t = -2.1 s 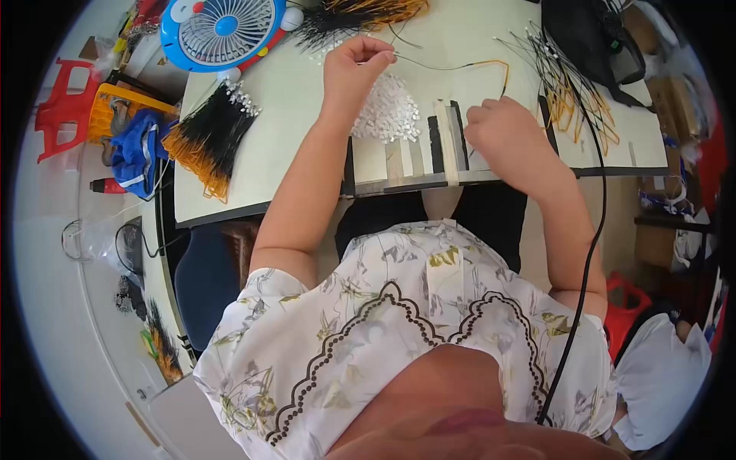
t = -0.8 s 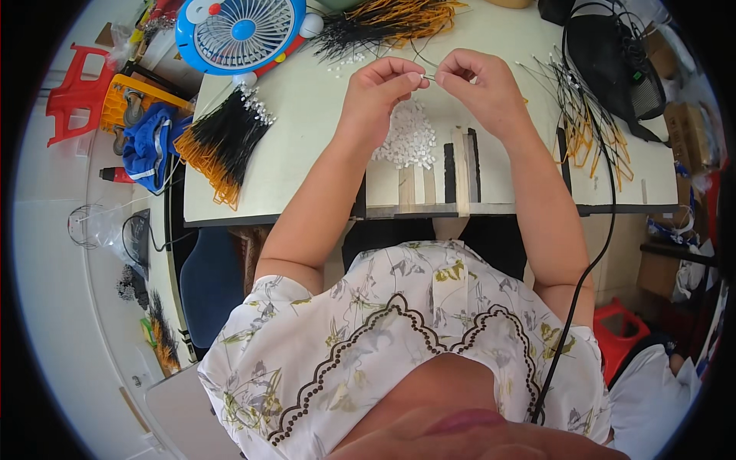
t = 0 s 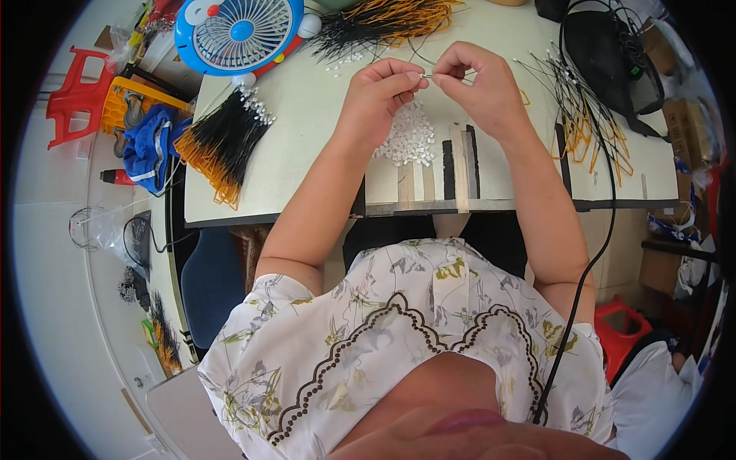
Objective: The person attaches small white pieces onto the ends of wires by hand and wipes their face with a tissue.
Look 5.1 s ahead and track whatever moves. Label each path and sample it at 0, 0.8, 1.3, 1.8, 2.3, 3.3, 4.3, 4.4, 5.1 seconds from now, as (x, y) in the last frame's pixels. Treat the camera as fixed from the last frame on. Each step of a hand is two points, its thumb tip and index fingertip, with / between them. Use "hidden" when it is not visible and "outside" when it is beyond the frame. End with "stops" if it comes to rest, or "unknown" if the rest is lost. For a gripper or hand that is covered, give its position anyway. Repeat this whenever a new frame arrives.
black and orange wire: (466, 79) (517, 77) (474, 76) (514, 79) (516, 78) (519, 96) (518, 96) (517, 96) (468, 83)
left hand: (414, 75)/(418, 70) (412, 77)/(417, 75) (413, 75)/(416, 70) (413, 76)/(417, 73) (413, 76)/(418, 73) (418, 80)/(421, 73) (421, 83)/(423, 76) (421, 84)/(423, 76) (368, 59)/(370, 53)
right hand: (439, 76)/(444, 75) (443, 79)/(444, 79) (447, 76)/(451, 74) (445, 79)/(448, 75) (444, 79)/(449, 76) (441, 81)/(446, 79) (441, 82)/(444, 80) (441, 82)/(443, 79) (474, 95)/(481, 88)

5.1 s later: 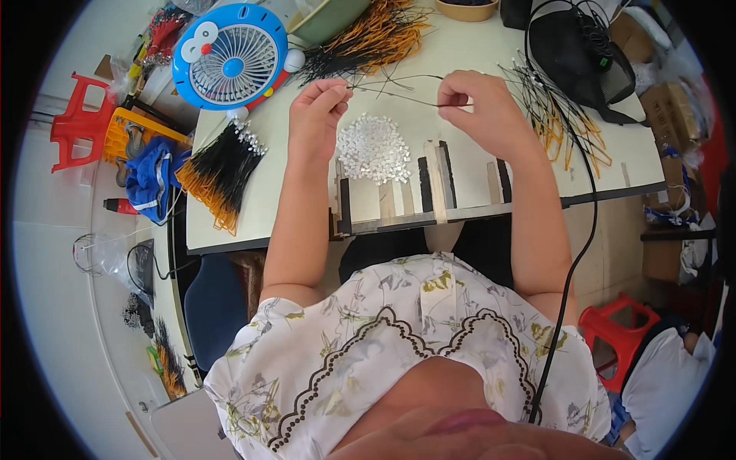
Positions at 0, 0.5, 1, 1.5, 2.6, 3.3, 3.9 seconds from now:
black and orange wire: (437, 101) (537, 91) hidden hidden hidden hidden hidden
black and orange wire: hidden hidden hidden hidden (467, 73) (414, 101) (424, 100)
left hand: (345, 89)/(347, 83) (374, 44)/(376, 37) (400, 2)/(400, 4) outside (412, 100)/(412, 109) (399, 107)/(398, 104) (393, 125)/(395, 116)
right hand: (443, 112)/(449, 104) (545, 98)/(551, 98) (544, 102)/(550, 95) (542, 105)/(546, 101) (499, 54)/(496, 51) (420, 105)/(420, 105) (428, 105)/(431, 103)

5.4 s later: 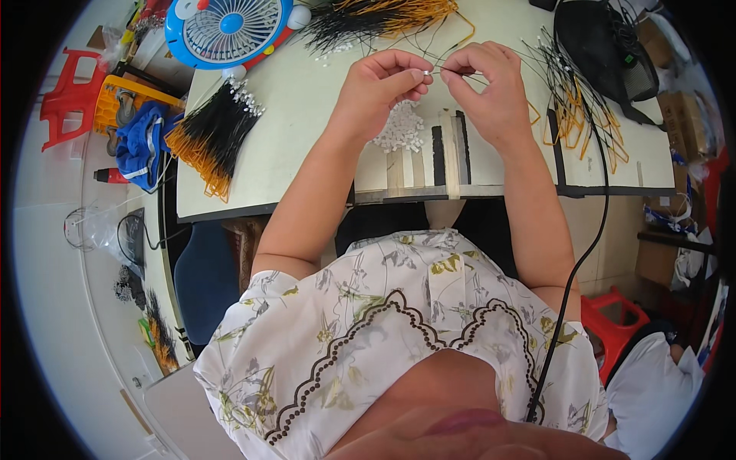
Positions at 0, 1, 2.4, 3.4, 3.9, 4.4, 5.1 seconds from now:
black and orange wire: (477, 80) (476, 81) (476, 83) (474, 83) (484, 71) (563, 79) hidden
black and orange wire: (462, 43) (462, 43) (462, 43) (462, 43) (462, 43) (462, 43) (479, 18)
left hand: (419, 72)/(426, 65) (426, 75)/(429, 70) (417, 69)/(424, 65) (428, 77)/(433, 70) (393, 43)/(396, 37) (442, 26)/(437, 18) (469, 42)/(468, 39)
right hand: (448, 74)/(453, 73) (444, 76)/(448, 76) (450, 75)/(453, 77) (446, 83)/(452, 84) (494, 105)/(496, 98) (565, 82)/(570, 73) (481, 30)/(483, 18)

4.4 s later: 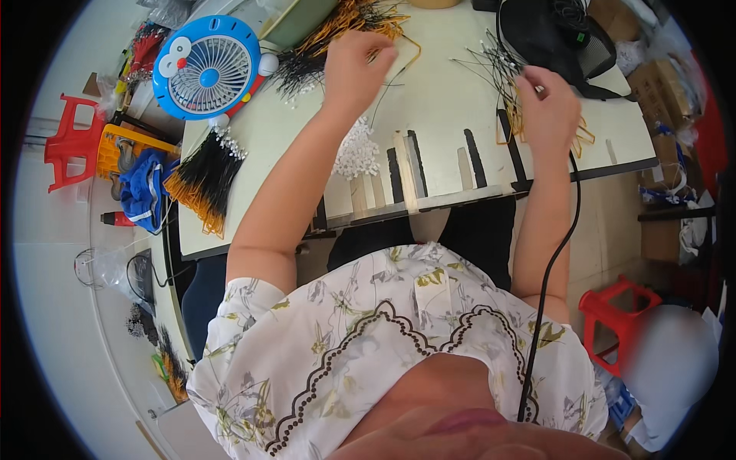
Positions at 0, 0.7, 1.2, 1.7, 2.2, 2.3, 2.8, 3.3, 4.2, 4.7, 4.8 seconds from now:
black and orange wire: (407, 66) (423, 39) (455, 60) (413, 89) (391, 84) (390, 84) (417, 89) (425, 93) (419, 96) (452, 91) (456, 94)
left hand: (393, 55)/(387, 47) (421, 64)/(420, 60) (413, 70)/(413, 70) (388, 99)/(393, 100) (372, 88)/(374, 84) (370, 88)/(372, 85) (378, 97)/(377, 91) (380, 112)/(378, 106) unknown
right hand: (516, 80)/(521, 70) (431, 50)/(432, 37) (480, 58)/(468, 47) (407, 88)/(405, 76) (402, 90)/(403, 92) (403, 90)/(405, 93) (399, 93)/(399, 92) (402, 94)/(403, 94) (398, 97)/(400, 94) stops

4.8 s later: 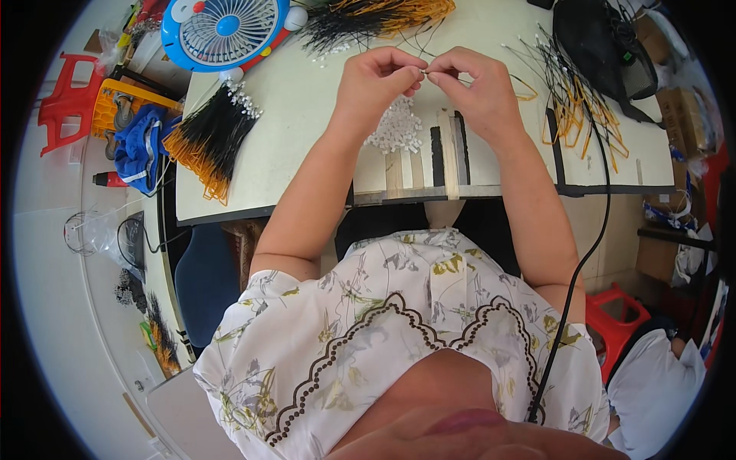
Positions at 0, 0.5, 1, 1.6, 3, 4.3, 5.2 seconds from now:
black and orange wire: (508, 83) (510, 93) (477, 80) (478, 78) (480, 77) (544, 72) hidden
left hand: (416, 71)/(422, 65) (425, 75)/(426, 69) (416, 68)/(414, 66) (415, 63)/(423, 57) (423, 65)/(429, 59) (408, 24)/(409, 16) outside
right hand: (436, 73)/(434, 69) (440, 73)/(432, 64) (440, 71)/(440, 60) (443, 69)/(445, 71) (446, 69)/(447, 73) (538, 73)/(540, 71) (576, 88)/(578, 79)

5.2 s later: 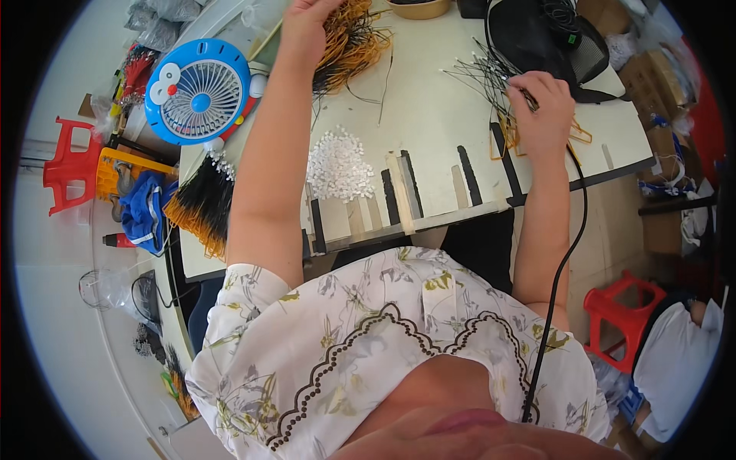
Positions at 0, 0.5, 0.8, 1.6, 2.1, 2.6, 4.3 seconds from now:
black and orange wire: hidden hidden (401, 51) (428, 60) (420, 67) (409, 77) (460, 126)
left hand: outside outside outside outside outside (346, 101)/(348, 100) (303, 49)/(304, 43)
right hand: (518, 89)/(518, 80) (516, 92)/(518, 88) (429, 65)/(434, 58) (446, 54)/(455, 50) (403, 83)/(390, 75) (425, 78)/(427, 78) (391, 118)/(393, 118)

